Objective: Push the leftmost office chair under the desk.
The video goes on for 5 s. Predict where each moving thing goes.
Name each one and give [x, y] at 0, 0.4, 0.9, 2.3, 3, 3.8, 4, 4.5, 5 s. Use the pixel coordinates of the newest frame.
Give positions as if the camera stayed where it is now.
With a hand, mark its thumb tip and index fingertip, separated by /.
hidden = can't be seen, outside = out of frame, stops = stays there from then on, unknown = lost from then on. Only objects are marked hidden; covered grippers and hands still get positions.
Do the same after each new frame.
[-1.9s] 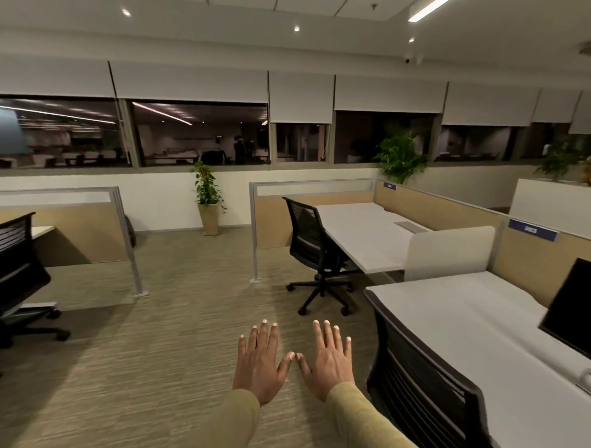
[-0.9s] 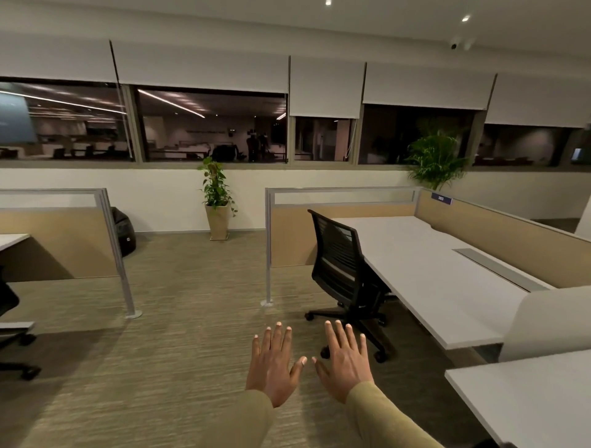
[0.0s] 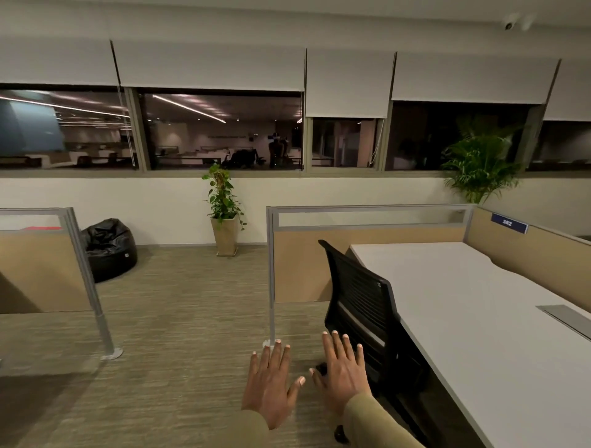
black mesh-back office chair: [368, 323] [368, 323] [368, 323] [370, 337] [339, 372] [328, 385] [331, 384] [368, 389] [400, 392]
left hand: [301, 369]/[286, 338] [307, 315]/[295, 294] [316, 263]/[311, 250] [327, 247]/[327, 252] [286, 262]/[288, 270] [277, 274]/[290, 271] [284, 272]/[296, 270] [318, 276]/[327, 273] [355, 274]/[362, 273]
right hand: [312, 360]/[332, 326] [315, 309]/[329, 286] [319, 263]/[329, 248] [342, 255]/[354, 276] [299, 273]/[309, 296] [275, 281]/[294, 294] [284, 282]/[299, 294] [318, 281]/[339, 301] [360, 283]/[392, 307]

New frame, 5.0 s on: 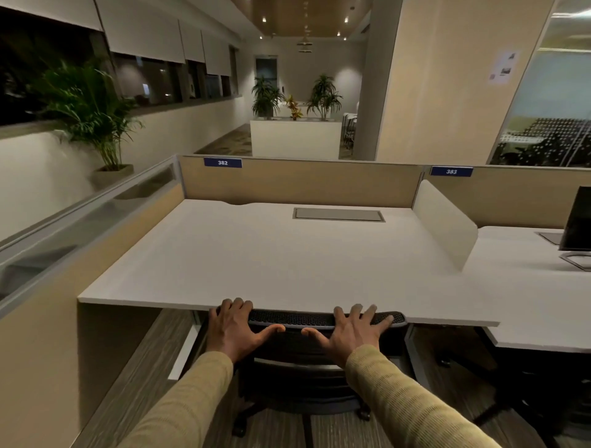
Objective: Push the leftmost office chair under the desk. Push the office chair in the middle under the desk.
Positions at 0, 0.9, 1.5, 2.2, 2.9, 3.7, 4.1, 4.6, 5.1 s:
black mesh-back office chair: [303, 366] [310, 356] [350, 355] stops
left hand: [281, 323]/[252, 313] [283, 305]/[261, 290] [412, 384]/[383, 340] outside outside outside outside outside outside
right hand: [307, 325]/[342, 310] [327, 321]/[342, 294] [461, 385]/[479, 349] outside outside outside outside outside outside

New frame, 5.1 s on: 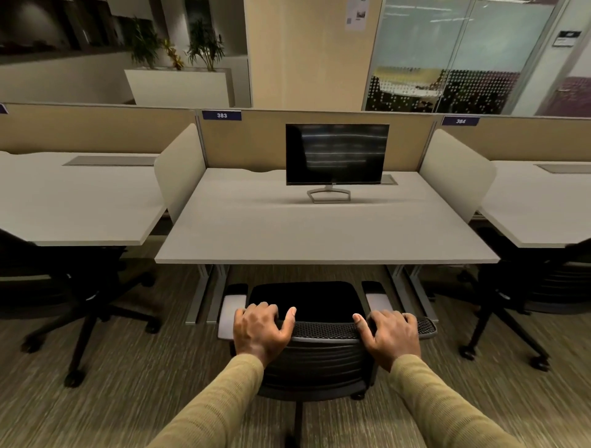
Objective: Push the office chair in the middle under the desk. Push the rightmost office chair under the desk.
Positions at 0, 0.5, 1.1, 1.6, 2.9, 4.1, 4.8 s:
black mesh-back office chair: [309, 358] [333, 333] [337, 309] [336, 303] [327, 290] stops
black mesh-back office chair: [536, 282] [536, 282] [536, 282] [536, 282] [536, 282] outside outside
left hand: [292, 310]/[276, 328] [322, 280]/[308, 298] [326, 245]/[314, 261] [323, 238]/[312, 248] [527, 258]/[495, 252] outside outside
right hand: [358, 315]/[370, 328] [373, 283]/[388, 291] [370, 248]/[383, 258] [365, 240]/[378, 249] [535, 262]/[541, 244] outside outside

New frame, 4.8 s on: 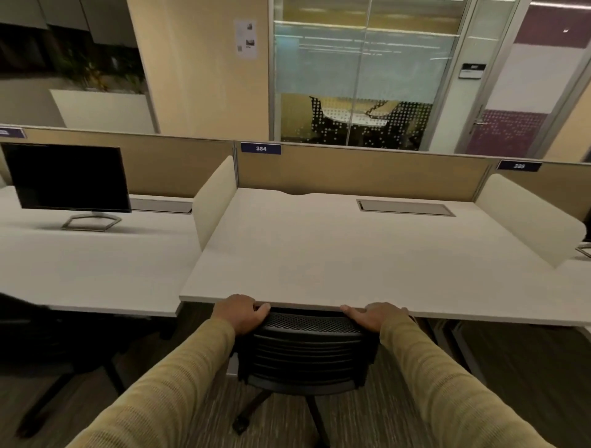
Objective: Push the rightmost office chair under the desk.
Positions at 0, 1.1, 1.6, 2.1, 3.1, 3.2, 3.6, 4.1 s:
black mesh-back office chair: [305, 353] outside outside outside outside [443, 432] [451, 384] [458, 353]
left hand: [269, 305]/[254, 316] outside outside outside [387, 374]/[358, 387] [397, 372]/[361, 367] [429, 338]/[381, 321] [430, 309]/[388, 294]
right hand: [339, 304]/[367, 318] outside outside outside [519, 398]/[511, 388] [506, 397]/[506, 367] [495, 343]/[498, 315] [492, 312]/[497, 294]

